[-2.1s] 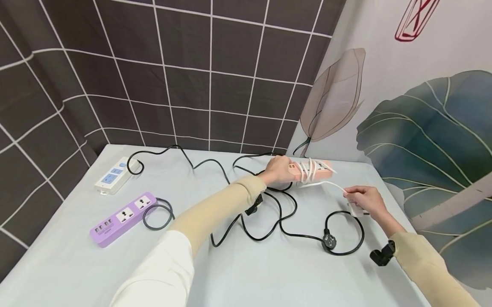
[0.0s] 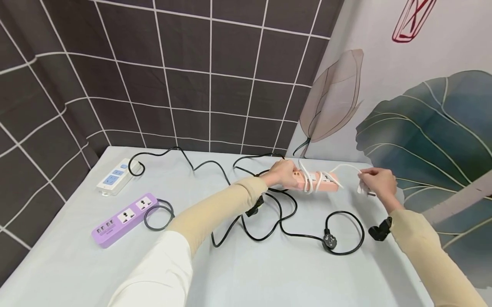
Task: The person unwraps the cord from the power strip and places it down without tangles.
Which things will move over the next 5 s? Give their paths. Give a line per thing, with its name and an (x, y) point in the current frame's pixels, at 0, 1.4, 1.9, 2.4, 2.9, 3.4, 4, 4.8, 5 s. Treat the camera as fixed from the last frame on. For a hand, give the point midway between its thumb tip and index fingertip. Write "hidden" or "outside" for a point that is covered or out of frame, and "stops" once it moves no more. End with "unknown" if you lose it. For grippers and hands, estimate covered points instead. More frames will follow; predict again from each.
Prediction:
pink power strip with white cord: (314, 182) (307, 172) (307, 172) (307, 171) (309, 173) (309, 173) (310, 175) (309, 175) (306, 173)
left hand: (300, 181) (293, 174) stops
right hand: (367, 174) (382, 186) (365, 195) (359, 196) (353, 176) (335, 157) (320, 159) (326, 163) (328, 166)

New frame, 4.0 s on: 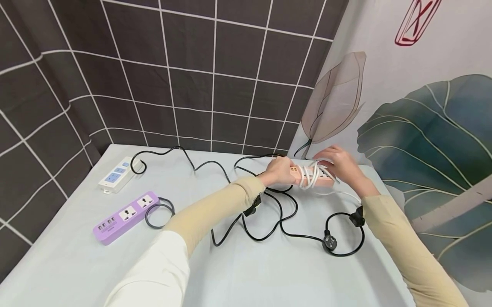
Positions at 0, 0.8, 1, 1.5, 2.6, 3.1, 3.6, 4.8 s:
right hand: (322, 161) (327, 164) (330, 167) (336, 180) (343, 174) (342, 167) (348, 162) (364, 166)

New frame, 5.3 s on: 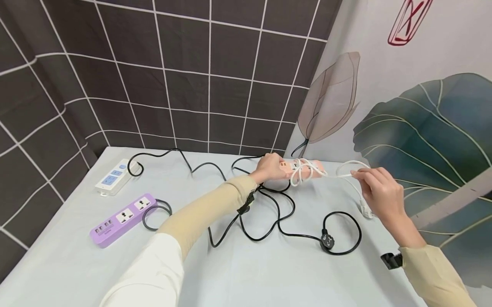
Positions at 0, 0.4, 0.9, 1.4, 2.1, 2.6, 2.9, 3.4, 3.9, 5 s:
right hand: (363, 174) (364, 188) (362, 198) (357, 196) (351, 196) (331, 185) (323, 183) (321, 183) (320, 190) (330, 177)

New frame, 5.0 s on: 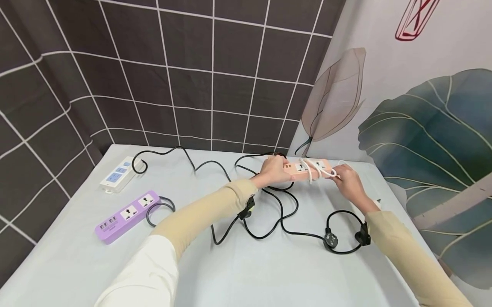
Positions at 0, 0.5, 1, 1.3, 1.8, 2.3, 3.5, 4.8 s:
pink power strip with white cord: (307, 170) (307, 173) (306, 173) (304, 172) (301, 168) (299, 161) (300, 157) (303, 174)
left hand: (296, 171) (296, 173) (294, 173) (292, 174) (291, 170) (289, 163) (289, 161) (292, 172)
right hand: (334, 176) (336, 167) (343, 166) (349, 168) (361, 175) (364, 187) (352, 185) (349, 157)

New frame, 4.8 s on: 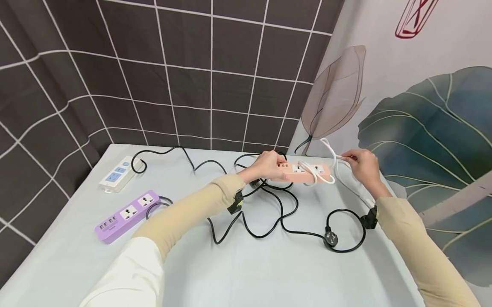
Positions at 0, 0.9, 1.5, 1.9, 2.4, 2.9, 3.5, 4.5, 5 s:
pink power strip with white cord: (303, 173) (296, 173) (295, 166) (292, 160) (287, 151) (286, 141) (291, 147) (300, 156) (305, 161)
left hand: (292, 171) (285, 171) (284, 166) (281, 161) (279, 153) (278, 146) (282, 151) (290, 159) (295, 161)
right hand: (349, 156) (370, 152) (381, 168) (386, 179) (394, 191) (397, 193) (378, 187) (341, 184) (317, 177)

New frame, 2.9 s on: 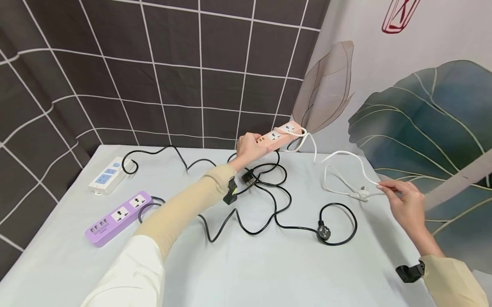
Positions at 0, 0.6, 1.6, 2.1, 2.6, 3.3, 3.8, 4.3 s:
pink power strip with white cord: (278, 137) (283, 144) (292, 153) (297, 157) (300, 161) (298, 161) (300, 167) (310, 177)
left hand: (270, 142) (274, 148) (282, 156) (287, 158) (289, 161) (290, 165) (295, 167) (303, 175)
right hand: (386, 186) (368, 180) (333, 179) (309, 173) (329, 162) (359, 168) (361, 186) (362, 191)

